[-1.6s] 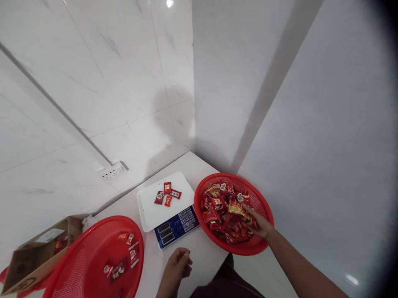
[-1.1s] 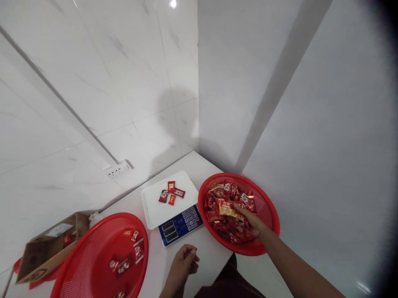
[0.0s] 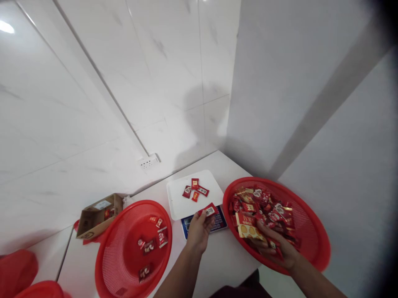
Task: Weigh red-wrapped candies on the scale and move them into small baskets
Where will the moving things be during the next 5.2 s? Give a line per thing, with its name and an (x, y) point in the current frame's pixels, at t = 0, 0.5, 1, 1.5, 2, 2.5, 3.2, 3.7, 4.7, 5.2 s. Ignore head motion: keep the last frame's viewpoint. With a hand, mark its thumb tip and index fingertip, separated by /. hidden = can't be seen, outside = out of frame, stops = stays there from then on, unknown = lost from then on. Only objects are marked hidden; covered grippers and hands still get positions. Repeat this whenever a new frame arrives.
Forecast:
red and yellow biscuit packet: (248, 227) (237, 233) (225, 253) (206, 256) (187, 265) (178, 277) outside outside (177, 290) (189, 283)
red candy with white label: (210, 210) (186, 205) stops
small dark red candy: hidden hidden hidden (220, 219) (192, 191) stops
small red and white candy: hidden hidden hidden hidden hidden hidden (206, 261) (199, 256) (202, 200) (202, 200)
left hand: (206, 210)/(206, 210) (198, 211)/(202, 213) (221, 251)/(221, 249) (200, 255)/(200, 252) (182, 265)/(182, 262) (174, 272)/(172, 266) (200, 278)/(202, 291) (192, 270)/(197, 276) (173, 258)/(177, 265) (178, 266)/(179, 271)
right hand: (255, 223)/(251, 230) (242, 228)/(241, 231) (229, 241)/(230, 246) (210, 221)/(214, 226) (198, 210)/(202, 211) (213, 246)/(214, 247) (193, 250)/(196, 244) (191, 249)/(195, 255) (198, 239)/(200, 241) (201, 252)/(199, 254)

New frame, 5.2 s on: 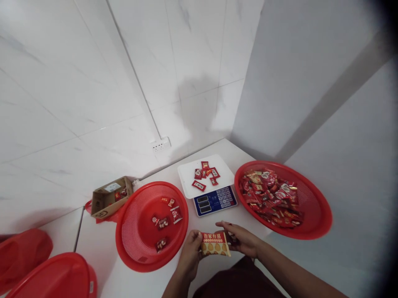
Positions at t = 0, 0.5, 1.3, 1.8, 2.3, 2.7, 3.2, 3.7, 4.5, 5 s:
red and yellow biscuit packet: (215, 244) (224, 252) (252, 226) hidden hidden hidden (300, 206) stops
red plastic basket: (53, 280) (53, 280) (53, 280) (53, 280) (53, 280) (53, 280) (53, 280) (53, 280) (53, 280) (104, 256)
left hand: (203, 232)/(201, 237) (217, 238)/(214, 239) (224, 238)/(222, 237) (230, 226)/(227, 226) (233, 217)/(228, 218) (235, 212)/(231, 213) (242, 211)/(237, 211) (232, 215)/(229, 216) (144, 239)/(128, 238) unknown
right hand: (221, 221)/(217, 225) (222, 246)/(211, 243) (252, 214)/(247, 213) (277, 195)/(278, 189) (254, 183)/(257, 172) (278, 198)/(268, 200) (256, 207)/(241, 194) (282, 193)/(272, 185) (268, 202)/(261, 198) (246, 202)/(242, 197)

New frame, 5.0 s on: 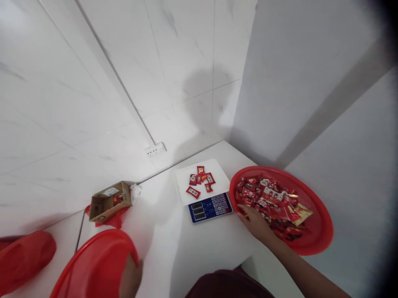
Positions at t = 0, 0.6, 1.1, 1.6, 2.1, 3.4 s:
red plastic basket: (104, 259) (146, 241) (145, 235) (145, 235) (153, 233) (153, 231)
small red and white candy: (208, 188) (208, 188) (208, 188) (209, 187) (197, 188) hidden
right hand: (239, 212)/(236, 206) (238, 218)/(235, 204) (239, 219)/(236, 205) (211, 196)/(207, 190) (196, 192)/(194, 191) (199, 183)/(195, 180)

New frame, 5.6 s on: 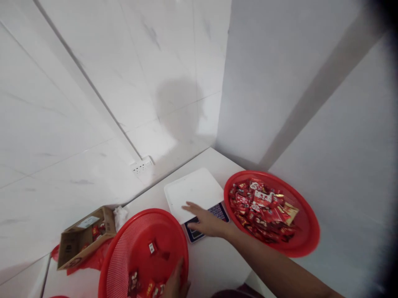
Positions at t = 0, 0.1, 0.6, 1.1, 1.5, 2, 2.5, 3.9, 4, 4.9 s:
red plastic basket: (144, 261) (141, 262) (141, 276) stops
red packet with white pattern: hidden hidden hidden (261, 223) (228, 240) (202, 238) (189, 240) (184, 254) (183, 253) (198, 254)
flat red packet: hidden hidden hidden (263, 206) (219, 219) (217, 228) (201, 231) (196, 243) (196, 242) (199, 198)
small orange-red candy: hidden hidden hidden hidden hidden hidden (222, 232) (194, 208) stops
dark red candy with round logo: hidden hidden hidden hidden hidden hidden hidden (205, 199) (202, 197) (209, 191)
left hand: (186, 282)/(183, 261) (182, 278)/(180, 258) (192, 256)/(188, 241) (216, 256)/(211, 242) (240, 247)/(224, 226) (212, 244)/(209, 236) (194, 242)/(192, 242) (189, 255)/(186, 256) (189, 255)/(186, 256) (205, 269)/(201, 256)
right hand: (192, 224)/(185, 206) (221, 209)/(217, 197) (256, 229)/(246, 213) (261, 208)/(262, 200) (227, 223)/(226, 221) (217, 231)/(215, 226) (213, 220)/(212, 219) (203, 192)/(204, 191) (203, 191)/(204, 188) (207, 231)/(205, 227)

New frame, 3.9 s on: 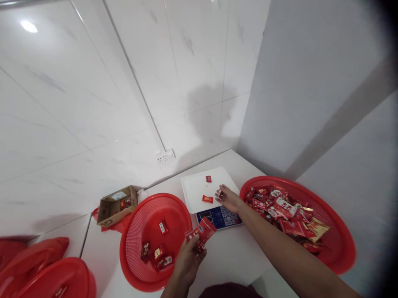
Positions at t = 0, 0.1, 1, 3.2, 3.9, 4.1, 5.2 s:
red packet with white pattern: (193, 238) (192, 237) (206, 241) (220, 177) stops
flat red packet: (206, 229) (206, 229) (213, 191) stops
left hand: (198, 233)/(196, 234) (198, 233)/(196, 234) (212, 248)/(209, 238) (211, 256)/(210, 253) (213, 253)/(212, 251) stops
right hand: (218, 186)/(219, 185) (218, 185)/(219, 183) (218, 219)/(216, 217) (271, 220)/(272, 215) (275, 215)/(274, 209) (274, 215)/(273, 208) (274, 209)/(275, 207)

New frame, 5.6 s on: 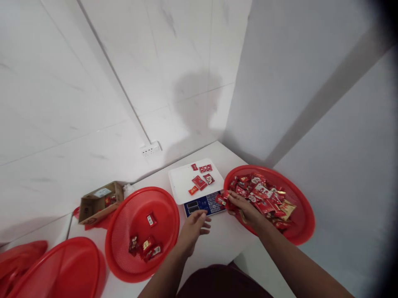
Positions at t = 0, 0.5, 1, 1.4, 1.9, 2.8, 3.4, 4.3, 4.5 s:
red candy with gold print: hidden (211, 200) (210, 198) (205, 196) (188, 184) stops
shiny red candy: (221, 200) (207, 207) (201, 207) (195, 212) (190, 226) (183, 229) (188, 236) (191, 246) (191, 247)
small bright red candy: hidden hidden hidden hidden hidden (224, 203) (217, 203) (206, 188) (201, 188)
left hand: (205, 214)/(207, 214) (203, 203)/(203, 209) (197, 203)/(198, 208) (191, 209)/(192, 215) (183, 221)/(185, 228) (179, 224)/(179, 222) (187, 229)/(184, 224) (194, 241)/(193, 239) (194, 241)/(193, 239)
right hand: (228, 197)/(225, 195) (214, 201)/(210, 201) (212, 199)/(210, 195) (206, 195)/(205, 194) unknown

